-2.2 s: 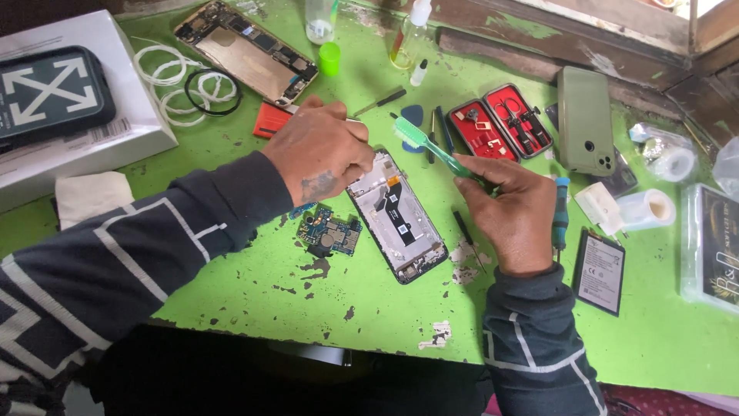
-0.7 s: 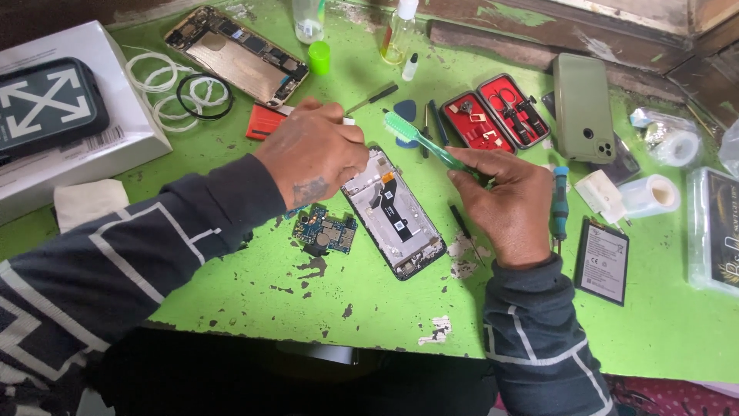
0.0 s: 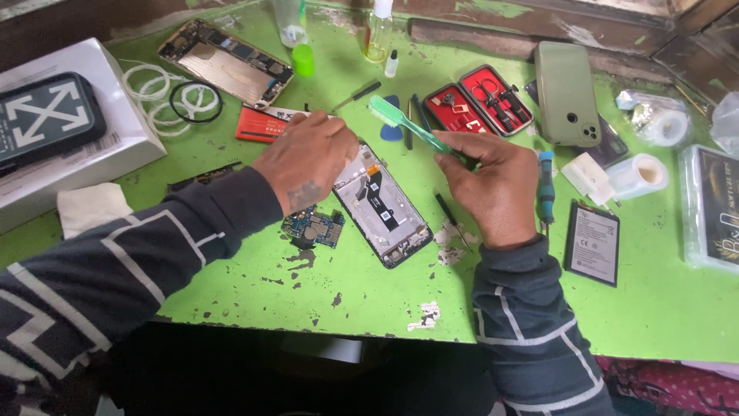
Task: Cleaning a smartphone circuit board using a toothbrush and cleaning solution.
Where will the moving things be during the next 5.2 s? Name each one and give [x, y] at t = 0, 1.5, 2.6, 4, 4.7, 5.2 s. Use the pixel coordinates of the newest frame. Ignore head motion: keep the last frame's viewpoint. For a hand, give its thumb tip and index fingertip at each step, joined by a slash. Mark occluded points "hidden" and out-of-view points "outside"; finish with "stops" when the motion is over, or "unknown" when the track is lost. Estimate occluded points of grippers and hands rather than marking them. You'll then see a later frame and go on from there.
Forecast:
green toothbrush: [418, 131] [425, 128] [425, 119] [409, 142] [392, 181] [388, 181]
opened black phone frame with silver interior: [381, 205] [382, 206] [380, 204] [389, 203] [403, 212] [405, 209]
left hand: [345, 159]/[343, 161] [330, 184]/[372, 142] [322, 166]/[356, 141] [330, 146]/[335, 150] [393, 338]/[417, 283] [395, 342]/[424, 274]
right hand: [446, 152]/[441, 137] [450, 152]/[448, 135] [457, 150]/[453, 132] [439, 167]/[431, 147] [423, 202]/[414, 177] [415, 198]/[408, 179]

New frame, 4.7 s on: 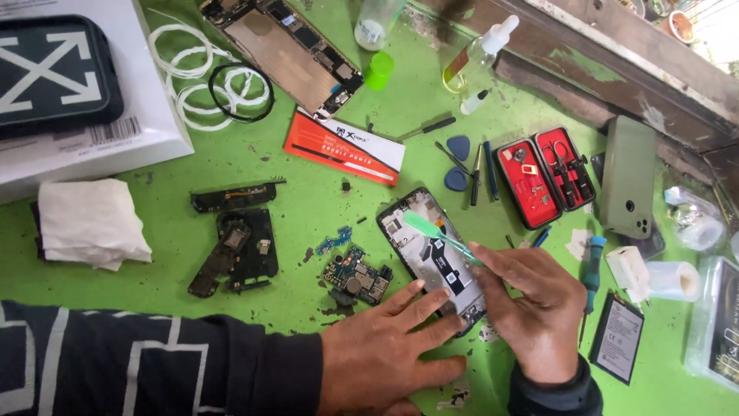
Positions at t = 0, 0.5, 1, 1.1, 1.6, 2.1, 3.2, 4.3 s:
green toothbrush: [450, 243] [443, 239] [436, 245] [451, 237] [447, 239] [450, 239] [494, 210] [519, 321]
left hand: outside/[458, 366] outside/[464, 355] outside/[466, 355] outside/[464, 355] outside/[463, 356] outside/[459, 355] outside outside
right hand: [478, 274]/[481, 250] [469, 266]/[470, 248] [465, 270]/[463, 251] [478, 260]/[478, 249] [471, 268]/[474, 253] [480, 270]/[480, 246] [513, 235]/[519, 216] [498, 361]/[535, 322]

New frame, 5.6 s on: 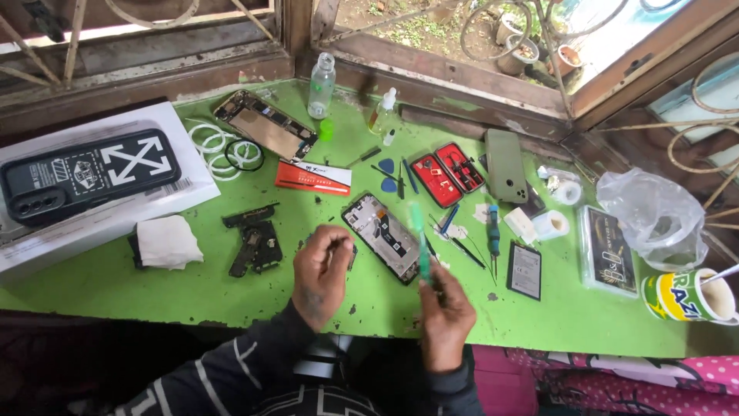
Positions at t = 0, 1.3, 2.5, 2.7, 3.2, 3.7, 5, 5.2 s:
green toothbrush: [423, 252] [430, 222] [400, 240] [390, 235] [383, 238] [386, 234] [384, 238] [388, 241]
left hand: [346, 242]/[352, 247] [422, 401]/[428, 403] [357, 235]/[368, 194] [357, 242]/[369, 200] [357, 242]/[369, 203] stops
right hand: [423, 286]/[432, 264] [427, 261]/[441, 239] [421, 262]/[417, 249] [413, 254]/[409, 245] [407, 256]/[401, 245] [415, 248]/[407, 239] [411, 254]/[405, 244] [414, 258]/[404, 249]

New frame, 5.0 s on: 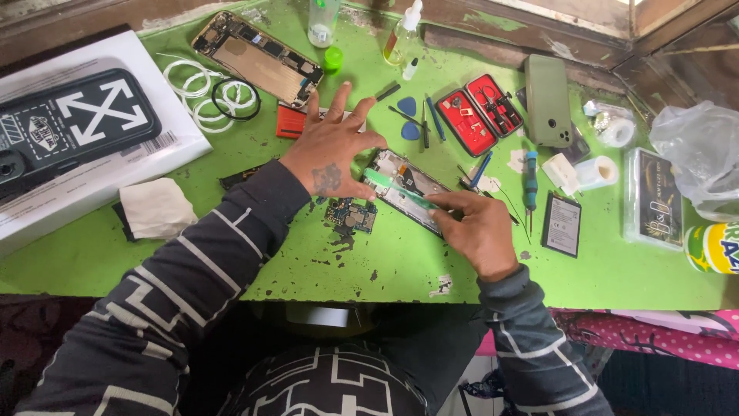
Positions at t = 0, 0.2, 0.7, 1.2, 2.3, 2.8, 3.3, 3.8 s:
green toothbrush: [404, 192] [409, 195] [413, 198] [432, 189] [452, 192] [472, 189] [469, 198] [475, 203]
opened black phone frame with silver interior: [411, 194] [411, 194] [411, 194] [410, 196] [411, 212] [415, 221] [417, 221] [410, 218]
left hand: [371, 196]/[380, 152] [370, 196]/[380, 152] [367, 196]/[381, 151] [370, 196]/[379, 152] [389, 191]/[405, 181] [386, 194]/[415, 196] [390, 201]/[421, 200] [380, 197]/[415, 195]
right hand: [436, 209]/[429, 199] [439, 214]/[429, 205] [439, 221]/[434, 213] [456, 219]/[454, 203] [452, 228]/[454, 224] [480, 228]/[490, 197] [477, 227]/[482, 205] [424, 199]/[415, 199]

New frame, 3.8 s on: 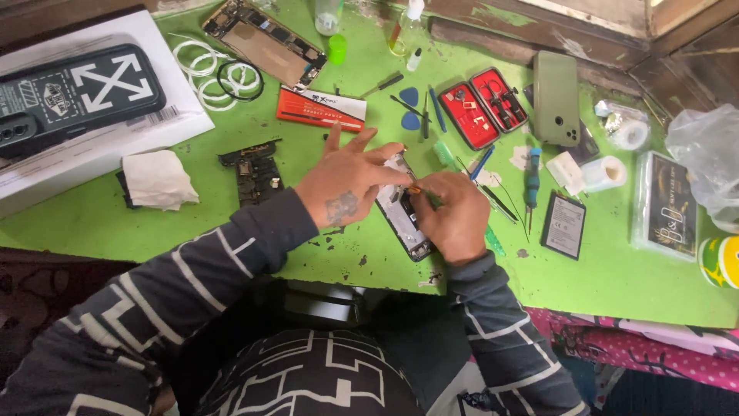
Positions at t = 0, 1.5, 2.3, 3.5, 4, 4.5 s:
blue phone circuit board: hidden [351, 185] [386, 169] [386, 172] [387, 169] [393, 178]
left hand: [374, 184]/[409, 184] [358, 171]/[365, 161] [384, 150]/[386, 147] [368, 187]/[374, 173] [370, 192]/[371, 177] [370, 191]/[374, 181]
right hand: [419, 189]/[410, 188] [421, 191]/[418, 192] [420, 194]/[418, 195] [420, 192]/[418, 196] [419, 192]/[420, 196] [414, 210]/[411, 211]

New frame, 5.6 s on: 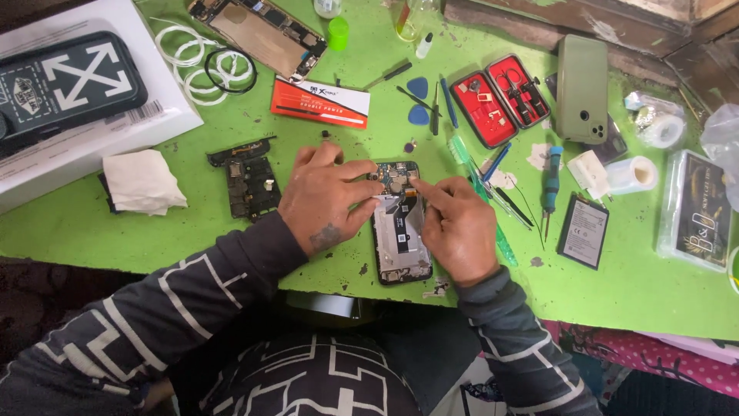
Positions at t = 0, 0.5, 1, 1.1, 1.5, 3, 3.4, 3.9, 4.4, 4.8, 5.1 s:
left hand: [374, 199]/[375, 192] [377, 209]/[374, 192] [381, 211]/[379, 186] [381, 213]/[379, 185] [385, 215]/[385, 183] [393, 153]/[403, 138] [306, 61]/[315, 43] [319, 146]/[326, 132] stops
right hand: [437, 205]/[414, 185] [438, 206]/[415, 185] [437, 206]/[413, 187] [438, 204]/[412, 187] [436, 202]/[410, 183] [442, 192]/[433, 173] [436, 189]/[430, 184] stops

